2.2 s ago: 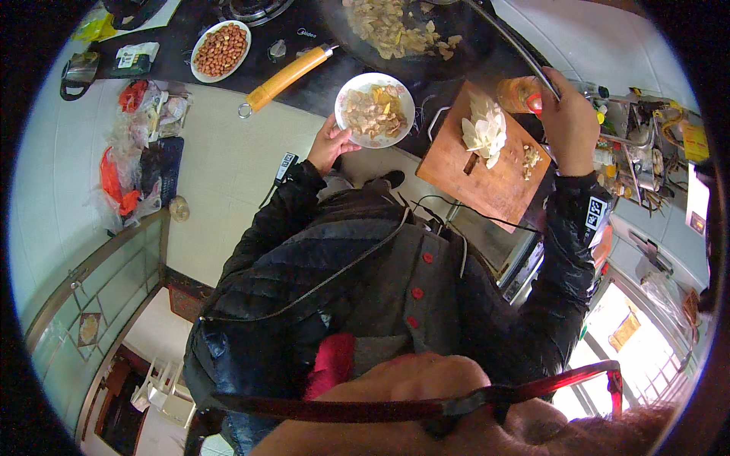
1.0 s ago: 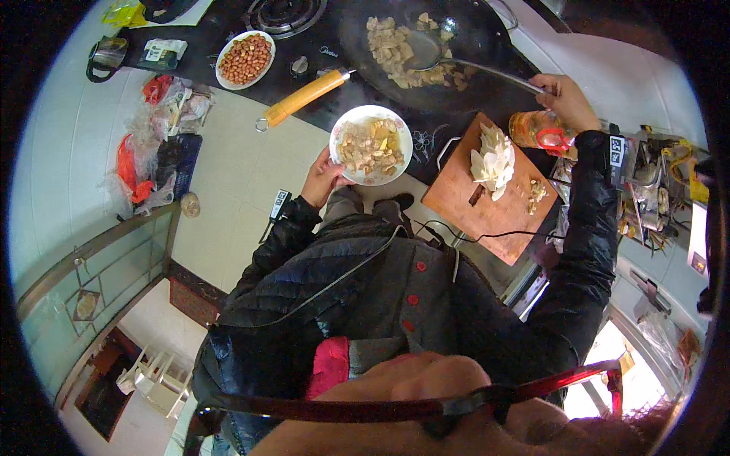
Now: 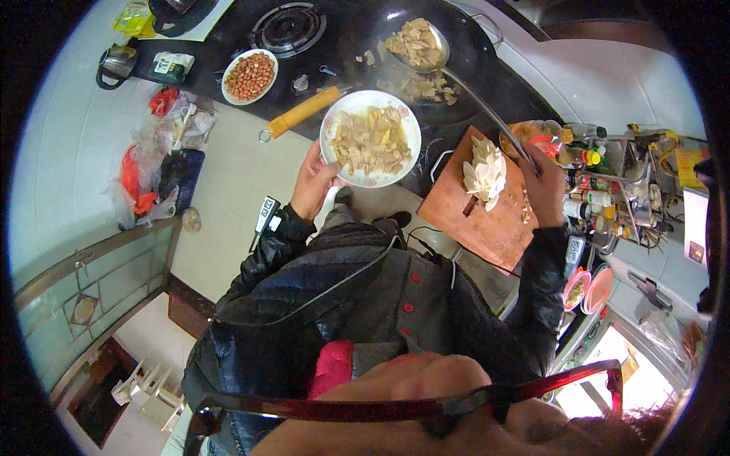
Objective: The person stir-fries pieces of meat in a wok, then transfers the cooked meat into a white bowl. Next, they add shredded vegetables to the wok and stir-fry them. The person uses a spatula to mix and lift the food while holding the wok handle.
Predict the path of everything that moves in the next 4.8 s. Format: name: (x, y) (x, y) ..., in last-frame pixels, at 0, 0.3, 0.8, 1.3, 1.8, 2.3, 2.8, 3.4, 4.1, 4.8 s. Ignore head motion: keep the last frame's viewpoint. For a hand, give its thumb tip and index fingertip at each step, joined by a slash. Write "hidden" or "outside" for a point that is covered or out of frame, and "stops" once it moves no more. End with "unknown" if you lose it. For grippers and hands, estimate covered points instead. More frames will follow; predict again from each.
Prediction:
white bowl with floral rim: (370, 139) (383, 114) (379, 111) (376, 112) (383, 113) (381, 113) (381, 107) (392, 105) (395, 104) (401, 101)
long metal spatula: (465, 89) (479, 134) (484, 133) (483, 126) (491, 127) (494, 104) (506, 113) (512, 128) (499, 144) (516, 128)
left hand: (340, 163)/(334, 134) (352, 137)/(347, 107) (346, 138)/(341, 106) (343, 141)/(334, 108) (349, 142)/(339, 108) (351, 142)/(341, 108) (351, 134)/(340, 102) (364, 129)/(351, 97) (368, 129)/(355, 96) (370, 128)/(355, 94)
right hand: (521, 160)/(523, 143) (561, 219)/(558, 194) (568, 232)/(566, 205) (565, 233)/(566, 203) (563, 237)/(564, 211) (561, 183)/(556, 161) (573, 232)/(576, 210) (580, 249)/(585, 229) (567, 235)/(571, 214) (572, 229)/(577, 207)

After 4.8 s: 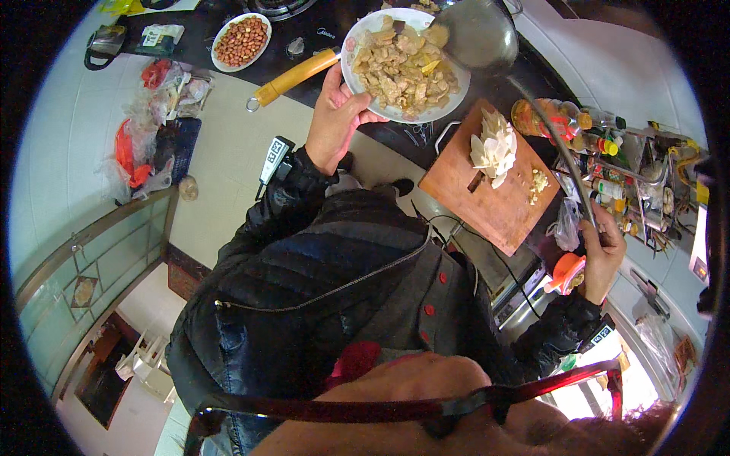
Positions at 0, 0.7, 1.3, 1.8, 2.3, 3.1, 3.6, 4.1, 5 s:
white bowl with floral rim: (405, 66) (409, 74) (422, 82) (422, 83) (419, 77) (413, 79) (408, 79) (401, 84) (390, 97)
long metal spatula: (533, 106) (513, 98) (511, 95) (508, 96) (545, 90) (523, 111) (523, 105) (533, 102) (510, 114)
left hand: (369, 94)/(354, 57) (374, 97)/(366, 62) (381, 101)/(377, 67) (377, 98)/(374, 65) (371, 98)/(366, 61) (369, 99)/(358, 56) (365, 100)/(353, 57) (360, 103)/(348, 61) (353, 112)/(340, 67)
right hand: (584, 223)/(591, 201) (597, 225)/(598, 205) (590, 225)/(593, 197) (589, 225)/(593, 200) (601, 238)/(611, 219) (589, 245)/(597, 226) (588, 243)/(595, 225) (590, 244)/(598, 225) (585, 243)/(589, 230)

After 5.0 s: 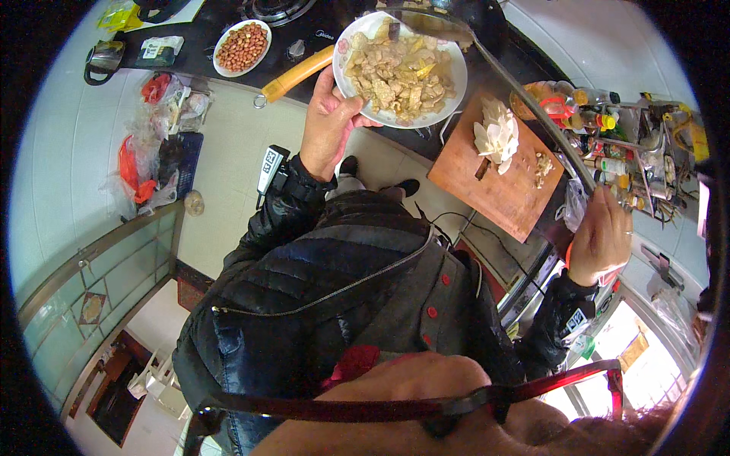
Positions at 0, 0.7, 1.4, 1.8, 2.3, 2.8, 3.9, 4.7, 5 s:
white bowl with floral rim: (399, 71) (404, 71) (386, 131) (404, 122) (401, 110) stops
long metal spatula: (510, 81) (548, 72) (459, 62) (462, 87) (454, 80) (454, 80) (454, 80) (484, 64) (457, 70)
pink plastic colander: hidden hidden (589, 264) (589, 264) (589, 264) (581, 251) (586, 223) outside outside
left hand: (361, 99)/(344, 59) (361, 103)/(342, 62) (354, 150)/(351, 123) (366, 130)/(370, 110) (346, 107)/(349, 102) (344, 162)/(346, 155) (560, 229)/(560, 188) outside outside
right hand: (597, 205)/(599, 190) (603, 205)/(613, 196) (496, 117)/(479, 112) (500, 148)/(485, 138) (563, 268)/(563, 265) (568, 264)/(565, 267) (592, 250)/(591, 248) (492, 145)/(483, 135) (471, 151)/(462, 139)

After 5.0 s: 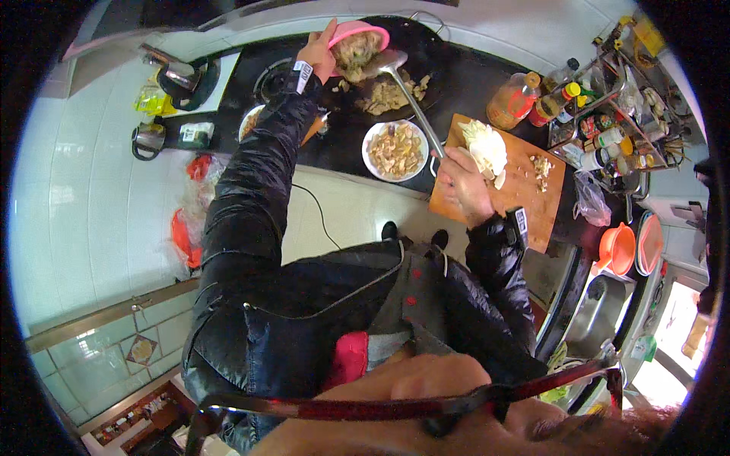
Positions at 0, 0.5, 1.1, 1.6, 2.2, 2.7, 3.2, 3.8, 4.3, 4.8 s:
long metal spatula: (411, 100) (446, 105) (425, 98) (427, 103) (429, 109) (429, 109) (429, 109) (400, 78) (443, 71) (441, 83)
pink plastic colander: (355, 46) (345, 28) (336, 45) (489, 107) (605, 305) (656, 246) (651, 241) stops
left hand: (327, 52)/(333, 21) (319, 42)/(315, 10) (323, 71)/(319, 54) (461, 150)/(468, 121) (528, 238)/(534, 228) (477, 235)/(478, 220) (372, 212)/(375, 198) (263, 169)/(265, 158) (285, 163)/(283, 146) (302, 159)/(304, 142)
right hand: (446, 163)/(436, 157) (469, 164)/(460, 159) (436, 130)/(435, 133) (483, 176)/(488, 162) (601, 322)/(601, 314) (654, 246)/(660, 247) (527, 121)/(524, 115) (443, 125)/(446, 131) (477, 116)/(489, 115) (483, 137)/(492, 133)

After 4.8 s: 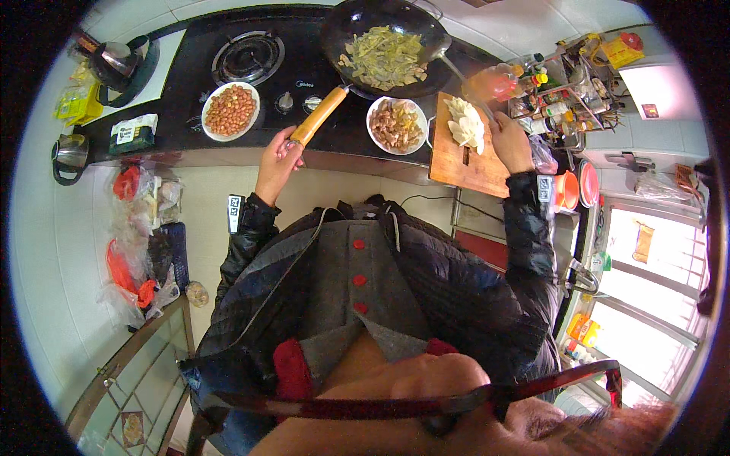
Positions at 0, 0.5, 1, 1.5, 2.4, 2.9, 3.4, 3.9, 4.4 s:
long metal spatula: (456, 72) (436, 81) (444, 63) (425, 84) (427, 78) (434, 76) (432, 61) (441, 66) (429, 42)
left hand: (302, 145)/(298, 126) (310, 143)/(307, 121) (323, 137)/(315, 111) (322, 140)/(317, 114) stops
right hand: (490, 120)/(492, 116) (463, 110)/(461, 108) (502, 62)/(501, 57) (456, 97)/(456, 91) (454, 109)/(449, 111) (459, 109)/(455, 113) (471, 87)/(471, 90) (478, 65)/(483, 64) (481, 65)/(476, 52)

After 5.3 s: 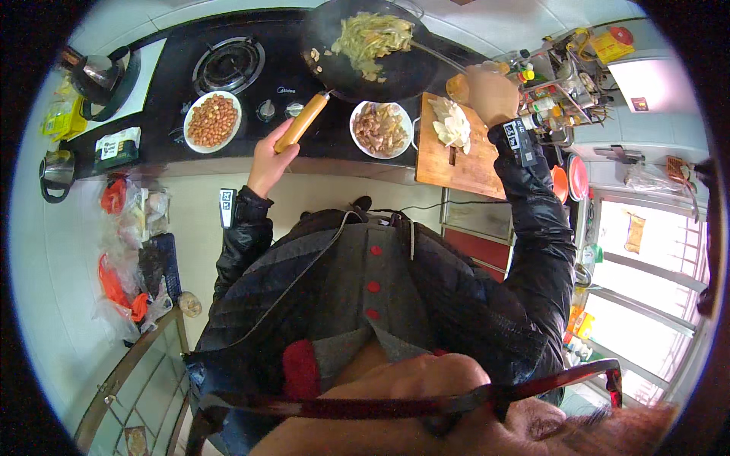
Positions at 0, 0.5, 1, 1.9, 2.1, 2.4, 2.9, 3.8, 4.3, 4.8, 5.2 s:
long metal spatula: (433, 52) (445, 46) (405, 54) (401, 74) (400, 69) (429, 52) (435, 52) (425, 44) (430, 82) (425, 56) (430, 55)
right hand: (473, 83)/(470, 73) (483, 55)/(484, 49) (445, 75)/(442, 66) (442, 88)/(441, 87) (432, 96)/(434, 91) (471, 82)/(471, 74) (484, 68)/(483, 60) (471, 77)/(473, 74) (475, 78)/(477, 74) (463, 88)/(468, 85) (481, 72)/(482, 70)

